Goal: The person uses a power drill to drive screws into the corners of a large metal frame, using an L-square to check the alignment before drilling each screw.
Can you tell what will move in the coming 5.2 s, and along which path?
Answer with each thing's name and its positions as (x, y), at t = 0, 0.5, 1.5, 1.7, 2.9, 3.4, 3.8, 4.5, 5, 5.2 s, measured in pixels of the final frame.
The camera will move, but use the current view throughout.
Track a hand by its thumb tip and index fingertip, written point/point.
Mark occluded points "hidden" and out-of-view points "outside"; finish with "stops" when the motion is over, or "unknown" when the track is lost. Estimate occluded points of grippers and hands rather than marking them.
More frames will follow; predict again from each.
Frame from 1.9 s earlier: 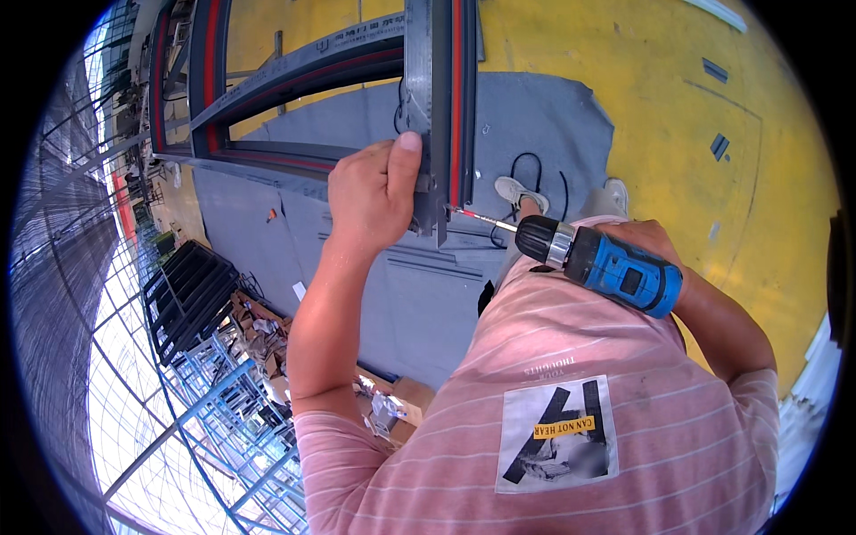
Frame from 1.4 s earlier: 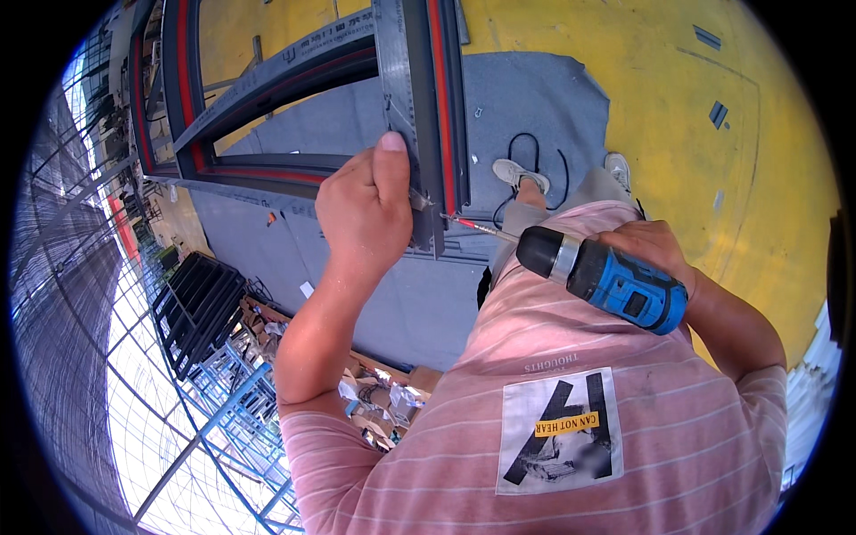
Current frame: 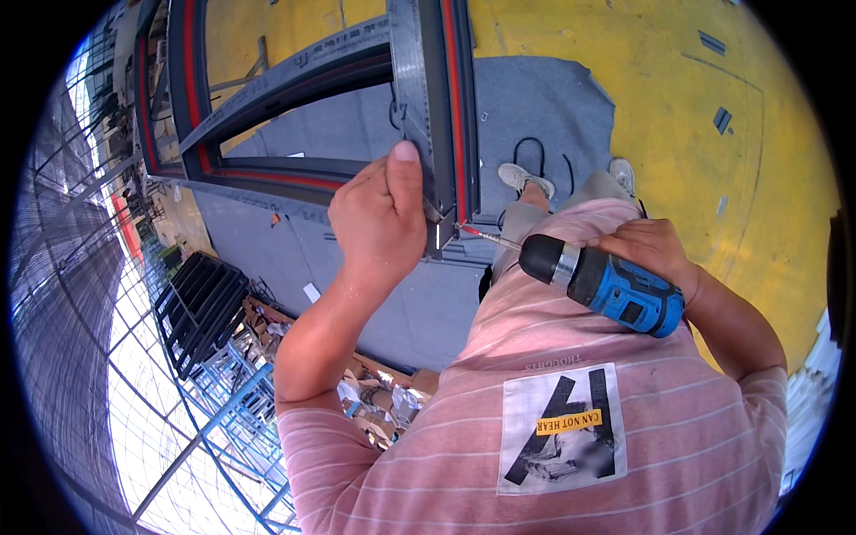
blue and black cordless drill: (609, 284) (606, 274) (611, 238) (609, 246) (599, 261) (595, 260) (578, 266) (580, 260) (582, 263) (584, 266)
left hand: (408, 148)/(410, 183) (405, 144)/(407, 185) (370, 145)/(382, 170) (402, 236)/(405, 241) (444, 232)/(435, 246) (443, 227)/(435, 247) (434, 228)/(428, 246) (432, 236)/(375, 193) (435, 238)/(383, 204) (427, 238)/(384, 205)
right hand: (613, 270)/(593, 243) (613, 272)/(597, 233) (598, 265)/(584, 215) (600, 267)/(588, 215) (595, 280)/(579, 228) (603, 262)/(584, 221) (587, 267)/(567, 230) (591, 256)/(571, 220) (593, 255)/(570, 226) (592, 256)/(570, 228)

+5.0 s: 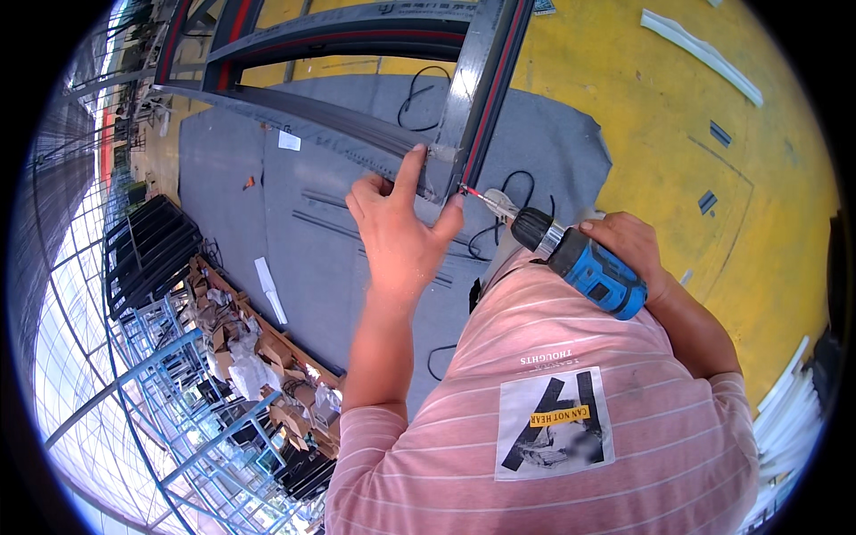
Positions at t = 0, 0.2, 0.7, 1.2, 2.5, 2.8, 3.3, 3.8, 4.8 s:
blue and black cordless drill: (584, 263) (587, 265) (588, 266) (587, 266) (576, 263) (575, 258) (571, 255) (574, 252) (624, 236)
left hand: (454, 205)/(418, 156) (449, 202)/(425, 153) (451, 200)/(433, 156) (450, 199)/(428, 152) (442, 202)/(423, 153) (440, 205)/(400, 196) (441, 194)/(432, 203) (446, 200)/(434, 197) (304, 129)/(301, 105)
right hand: (593, 260)/(584, 225) (592, 260)/(584, 226) (587, 265)/(581, 228) (586, 262)/(581, 217) (586, 263)/(573, 224) (594, 252)/(577, 217) (585, 252)/(571, 218) (584, 254)/(569, 216) (617, 256)/(624, 202)

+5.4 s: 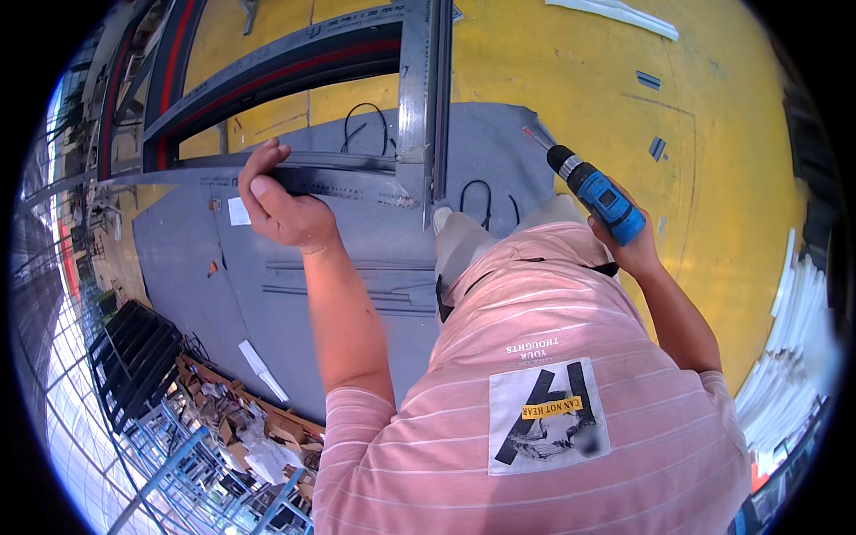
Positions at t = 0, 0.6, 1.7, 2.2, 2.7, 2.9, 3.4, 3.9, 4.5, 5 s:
blue and black cordless drill: (601, 198) (552, 302) (557, 286) (548, 278) (574, 256) (612, 250) (506, 300) (497, 239) (486, 236) (485, 234)
left hand: (254, 186)/(274, 152) (415, 259)/(414, 257) (494, 250)/(490, 245) (491, 261)/(488, 261) (359, 309)/(371, 309) (273, 171)/(302, 158) (422, 78)/(468, 52) (423, 99)/(452, 69) (423, 106)/(453, 74) (418, 107)/(447, 76)
right hand: (594, 221)/(599, 183) (540, 304)/(536, 292) (546, 288)/(547, 285) (539, 286)/(539, 279) (560, 275)/(562, 256) (585, 278)/(596, 242) (466, 317)/(507, 298) (455, 255)/(492, 235) (445, 251)/(487, 232) (435, 247)/(491, 231)

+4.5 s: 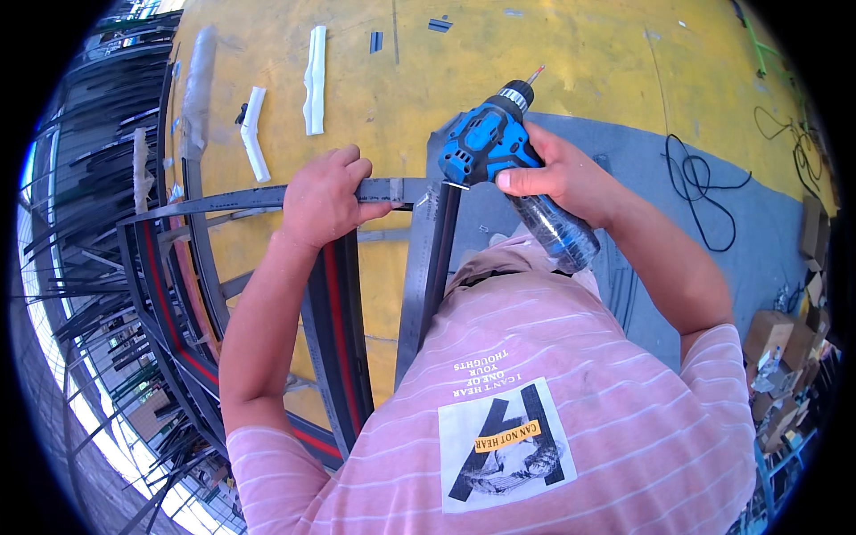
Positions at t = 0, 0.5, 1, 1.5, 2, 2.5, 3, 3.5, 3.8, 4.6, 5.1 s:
blue and black cordless drill: (490, 144) (489, 146) (498, 164) (502, 171) (508, 185) (532, 197) (515, 205) (524, 207) (516, 203) (584, 246) (575, 347)
small silver screw: hidden hidden hidden hidden hidden hidden hidden hidden hidden (370, 279) (399, 307)
left hand: (385, 207)/(356, 182) (387, 211)/(358, 186) (389, 210)/(359, 186) (390, 206)/(359, 182) (397, 199)/(360, 177) (399, 193)/(363, 171) (400, 188)/(360, 169) (384, 191)/(349, 171) (375, 193)/(344, 174) (369, 278)/(371, 250) (390, 303)/(397, 289)
right hand: (502, 179)/(492, 147) (499, 189)/(491, 144) (502, 208)/(495, 166) (492, 206)/(502, 168) (501, 220)/(513, 183) (512, 234)/(525, 203) (501, 236)/(509, 214) (495, 238)/(506, 211) (495, 238)/(510, 204) (566, 295)/(564, 244) (559, 359)/(548, 320)

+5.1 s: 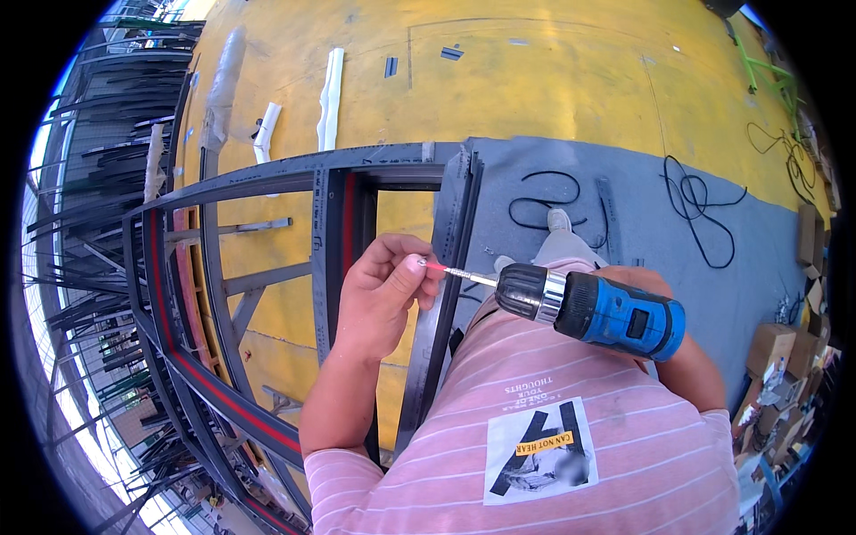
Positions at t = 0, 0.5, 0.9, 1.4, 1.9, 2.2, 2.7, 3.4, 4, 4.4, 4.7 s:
blue and black cordless drill: (599, 310) (629, 241) (622, 220) (616, 170) (600, 219) (596, 221) (604, 219) (599, 221) (605, 209) stops
small silver screw: (423, 262) (460, 228) (428, 226) (466, 133) (460, 189) (453, 196) (463, 207) (459, 202) stops
left hand: (415, 255)/(421, 245) (448, 220)/(455, 230) (423, 199)/(439, 200) (445, 202)/(460, 208) (421, 204)/(449, 215) (433, 204)/(454, 219) (438, 197)/(457, 209) (442, 195)/(459, 207) (424, 197)/(453, 205) stops
right hand: (583, 326)/(570, 284) (624, 251)/(592, 222) (615, 233)/(589, 208) (615, 208)/(596, 177) (600, 252)/(592, 227) (596, 253)/(589, 228) (602, 253)/(595, 231) (603, 257)/(592, 231) (614, 240)/(602, 222) (613, 243)/(598, 219) (617, 232)/(605, 214)

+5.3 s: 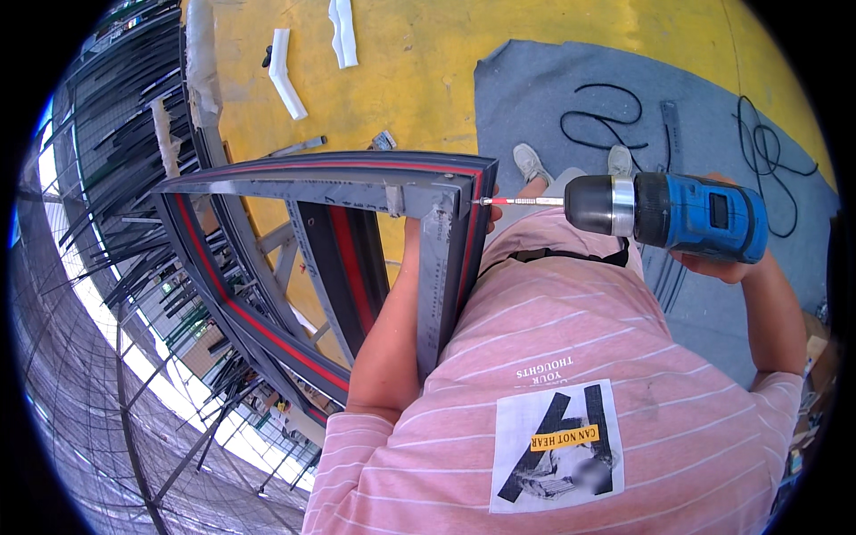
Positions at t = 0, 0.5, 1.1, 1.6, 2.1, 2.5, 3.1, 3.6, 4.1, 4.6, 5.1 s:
blue and black cordless drill: (673, 214) (671, 192) (683, 184) (696, 196) (682, 208) (681, 203) (687, 202) (692, 215) stops
small silver screw: (477, 202) (474, 200) (499, 198) (514, 203) (496, 222) (493, 212) (502, 208) stops
left hand: (445, 181)/(473, 188) (442, 181)/(474, 188) (426, 160)/(468, 148) (373, 162)/(395, 141) (413, 164)/(452, 147) (448, 165)/(479, 162) (428, 158)/(463, 150) (422, 157)/(453, 148) (438, 162)/(478, 167) (437, 158)/(480, 163) (433, 157)/(478, 161)
right hand: (681, 251)/(670, 226) (683, 240)/(670, 217) (686, 244)/(673, 204) (697, 247)/(668, 197) (687, 257)/(653, 192) (688, 242)/(653, 197) (697, 254)/(664, 203) (685, 247)/(671, 209) (672, 237)/(651, 207) (671, 227)/(649, 205) (670, 220)/(649, 201)

